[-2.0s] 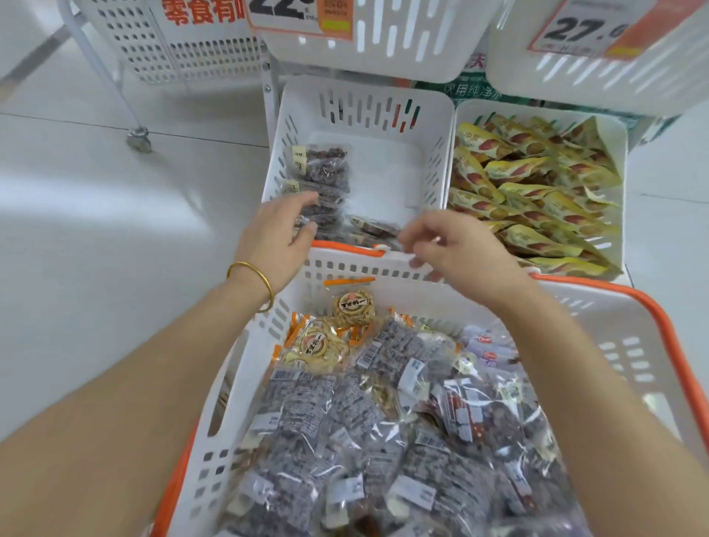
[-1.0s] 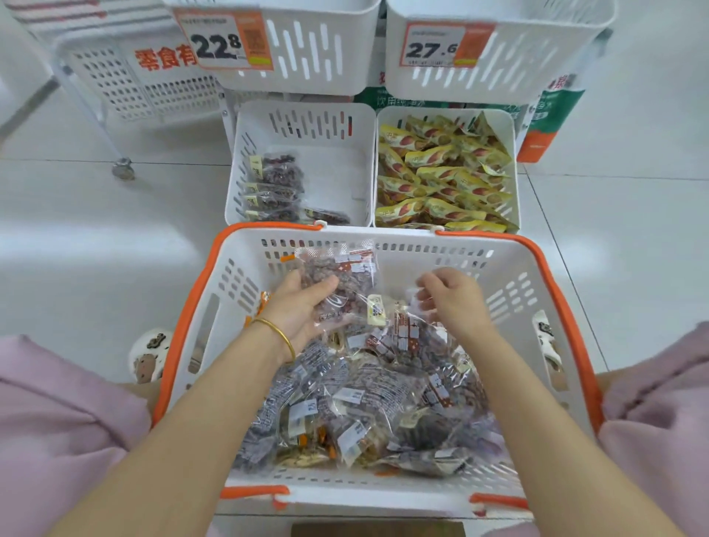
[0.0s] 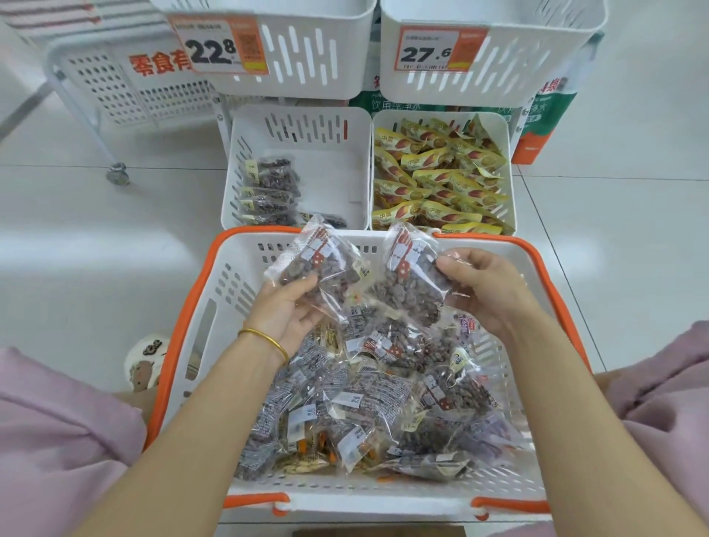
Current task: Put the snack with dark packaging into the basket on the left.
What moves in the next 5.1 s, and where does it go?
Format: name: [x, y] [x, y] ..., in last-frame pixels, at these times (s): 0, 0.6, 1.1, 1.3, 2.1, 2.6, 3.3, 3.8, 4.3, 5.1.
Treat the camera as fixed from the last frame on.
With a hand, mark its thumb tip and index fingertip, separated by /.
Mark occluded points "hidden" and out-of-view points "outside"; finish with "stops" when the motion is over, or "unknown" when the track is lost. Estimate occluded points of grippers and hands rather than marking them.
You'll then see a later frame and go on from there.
clear packet of dark snacks: [321, 266] [333, 261] [328, 258] [342, 262] [334, 221] [323, 151] [309, 193] stops
clear packet of dark snacks: [412, 275] [388, 266] [404, 280] [388, 286] [347, 232] [323, 161] [314, 203] [320, 204] stops
clear packet of dark snacks: [401, 345] [401, 345] [401, 345] [401, 345] [401, 345] [401, 345] [401, 345] [401, 345] [394, 307] [385, 294]
clear packet of dark snacks: [456, 393] [456, 393] [456, 393] [456, 393] [456, 393] [456, 393] [456, 393] [456, 393] [456, 393] [449, 333]
left hand: [323, 280]/[313, 268] [339, 286]/[342, 262] [328, 282]/[333, 261] [334, 273]/[355, 263] [345, 247]/[339, 217] [269, 207]/[260, 186] [273, 213]/[271, 193] [330, 256]/[340, 242] [385, 321]/[368, 289] [378, 302]/[370, 279]
right hand: [432, 262]/[437, 261] [410, 267]/[412, 262] [421, 262]/[421, 252] [394, 248]/[404, 242] [354, 253]/[354, 199] [330, 160]/[328, 122] [305, 208]/[309, 178] [419, 313]/[412, 299] [409, 306]/[410, 281] [449, 323]/[456, 317]

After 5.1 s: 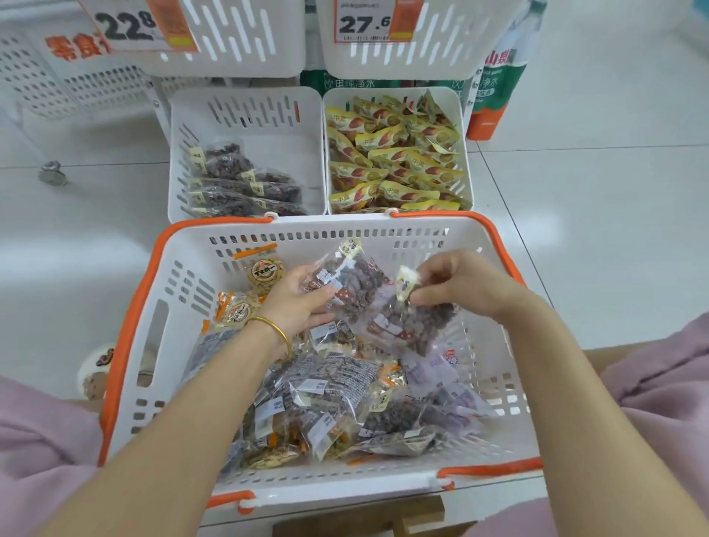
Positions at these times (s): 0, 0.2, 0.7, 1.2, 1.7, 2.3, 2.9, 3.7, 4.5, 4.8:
clear packet of dark snacks: [346, 279] [347, 274] [313, 244] [263, 128] [261, 148] [270, 151] stops
clear packet of dark snacks: [408, 312] [377, 287] [326, 251] [266, 141] [260, 160] [266, 162] stops
clear packet of dark snacks: [328, 312] [328, 312] [328, 312] [328, 312] [328, 312] [328, 312] [328, 315] [334, 260] [322, 270] [323, 267]
clear packet of dark snacks: hidden hidden hidden hidden hidden hidden hidden [394, 325] [405, 329] [409, 303]
left hand: [337, 287]/[328, 264] [328, 271]/[340, 270] [316, 252]/[298, 227] [233, 192]/[223, 168] [237, 196]/[232, 171] [285, 250]/[297, 234] [296, 287]/[309, 279] [318, 274]/[316, 270] [315, 275]/[303, 263] [317, 268]/[297, 256]
right hand: [408, 302]/[414, 295] [385, 253]/[391, 253] [324, 228]/[338, 202] [280, 141]/[271, 111] [274, 152]/[272, 136] [338, 321]/[333, 288] [335, 340]/[317, 299] [361, 251]/[345, 252] [402, 314]/[426, 315] [409, 290]/[419, 290]

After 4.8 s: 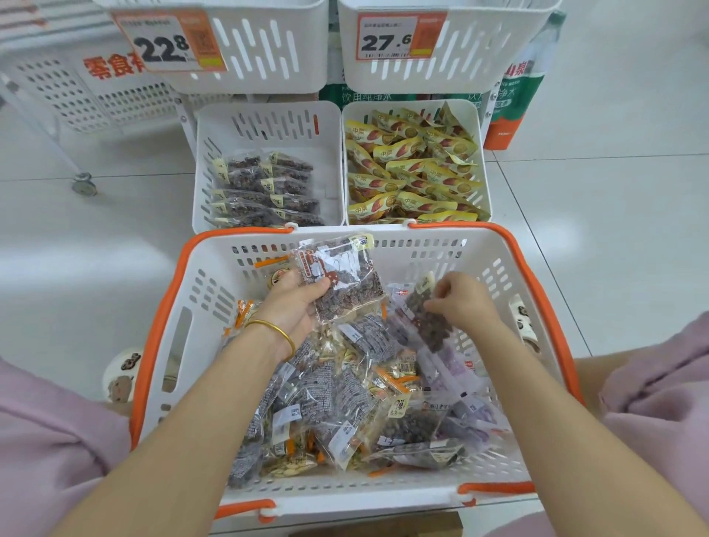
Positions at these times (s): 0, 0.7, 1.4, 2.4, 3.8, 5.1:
clear packet of dark snacks: [341, 277] [325, 246] [236, 137] [243, 144] stops
clear packet of dark snacks: [427, 313] [336, 255] [236, 146] [239, 162] stops
clear packet of dark snacks: [368, 337] [368, 337] [368, 337] [368, 337] [367, 281] [337, 260]
clear packet of dark snacks: hidden hidden hidden hidden [272, 301] [271, 250]
left hand: [336, 278]/[316, 266] [335, 254]/[325, 239] [249, 201]/[239, 188] [241, 203]/[241, 192] [260, 286]/[267, 279] [273, 273]/[250, 259]
right hand: [426, 301]/[437, 301] [352, 236]/[364, 225] [268, 143]/[241, 123] [305, 197]/[294, 172] [373, 258]/[359, 264] [360, 265]/[363, 266]

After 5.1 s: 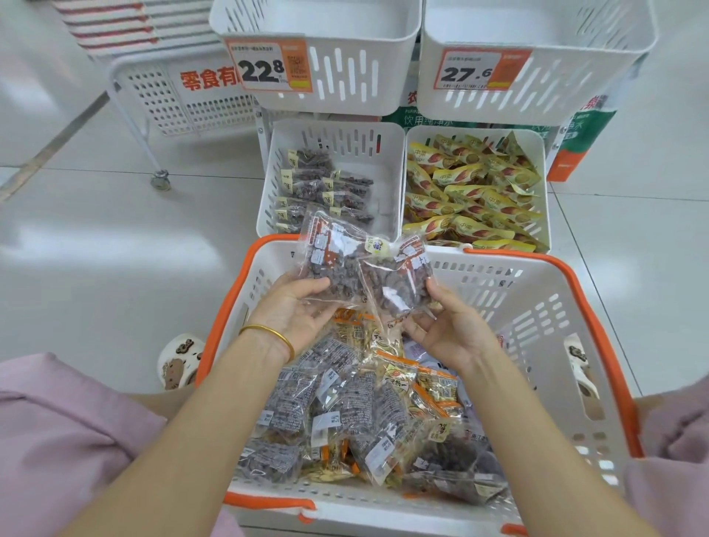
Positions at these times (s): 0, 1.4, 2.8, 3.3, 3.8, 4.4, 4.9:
clear packet of dark snacks: [397, 277] [381, 257] [354, 220] [354, 156] [359, 149] [352, 149] [345, 159]
clear packet of dark snacks: [336, 260] [328, 252] [356, 199] [354, 140] [360, 135] [355, 130] [347, 143]
left hand: [335, 282]/[315, 266] [368, 284]/[337, 248] [368, 247]/[353, 200] [326, 212]/[324, 188] [330, 213]/[331, 190] stops
right hand: [418, 284]/[420, 285] [367, 294]/[371, 296] [371, 236]/[382, 159] [374, 170]/[370, 137] [379, 164]/[381, 132] [370, 151]/[364, 117] [360, 162]/[359, 140]

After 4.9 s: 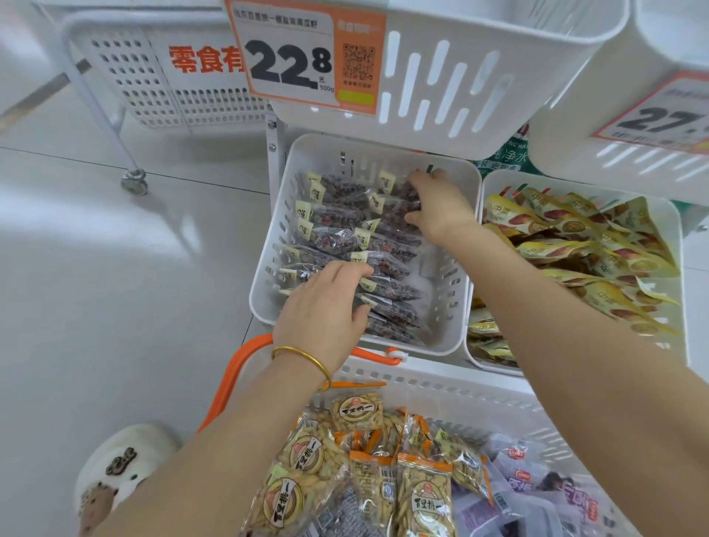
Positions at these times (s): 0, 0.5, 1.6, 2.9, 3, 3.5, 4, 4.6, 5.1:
clear packet of dark snacks: [393, 208] [379, 215] [417, 246] [417, 246] [417, 246] [417, 246] [417, 246] [417, 246] hidden
clear packet of dark snacks: [401, 186] [385, 198] [419, 229] [419, 229] [419, 229] [419, 229] [419, 229] [419, 229] hidden
clear packet of dark snacks: hidden hidden outside outside outside outside outside outside [464, 253]
clear packet of dark snacks: hidden hidden outside outside outside outside outside outside [436, 225]
left hand: [365, 298]/[369, 260] [366, 298]/[370, 260] [396, 527]/[403, 500] outside outside [417, 525]/[428, 533] [437, 508]/[436, 488] outside/[467, 446] [421, 263]/[397, 202]
right hand: [409, 209]/[410, 177] [384, 208]/[390, 188] outside outside outside outside outside outside/[533, 476] [463, 281]/[475, 211]

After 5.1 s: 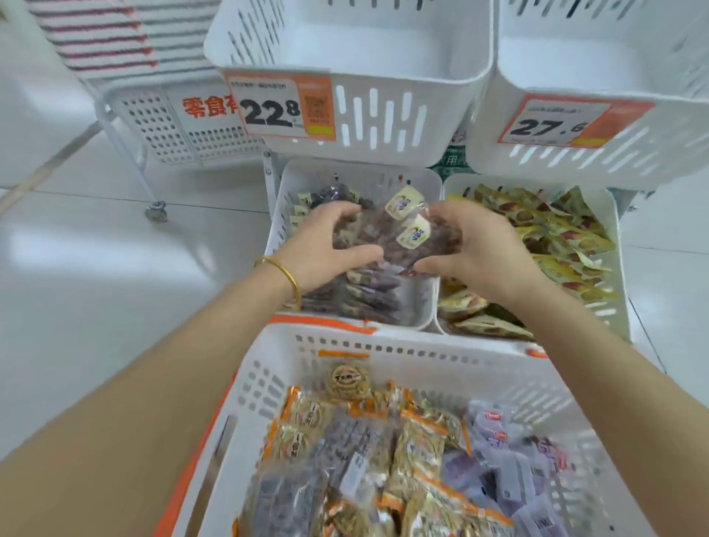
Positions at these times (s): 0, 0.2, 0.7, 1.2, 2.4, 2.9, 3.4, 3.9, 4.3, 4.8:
clear packet of dark snacks: [415, 240] [415, 220] [376, 204] [358, 204] [370, 199] [354, 210] [354, 210] [354, 210] [354, 210] hidden
clear packet of dark snacks: [390, 219] [406, 203] [371, 188] [365, 197] [386, 190] [386, 199] [369, 199] stops
left hand: [383, 250]/[364, 206] [356, 214]/[351, 177] [359, 231]/[353, 217] [354, 235]/[347, 229] [351, 233]/[351, 214] [352, 231]/[351, 208] [349, 222]/[338, 193] [341, 214]/[332, 182] [346, 219]/[335, 183] [375, 274]/[371, 237]
right hand: [416, 262]/[422, 207] [421, 228]/[423, 192] [400, 191]/[392, 173] [380, 200]/[369, 171] [401, 199]/[379, 174] [401, 183]/[405, 187] [368, 196]/[361, 175] [370, 199]/[366, 183] [370, 210]/[372, 183] [449, 346]/[430, 317]

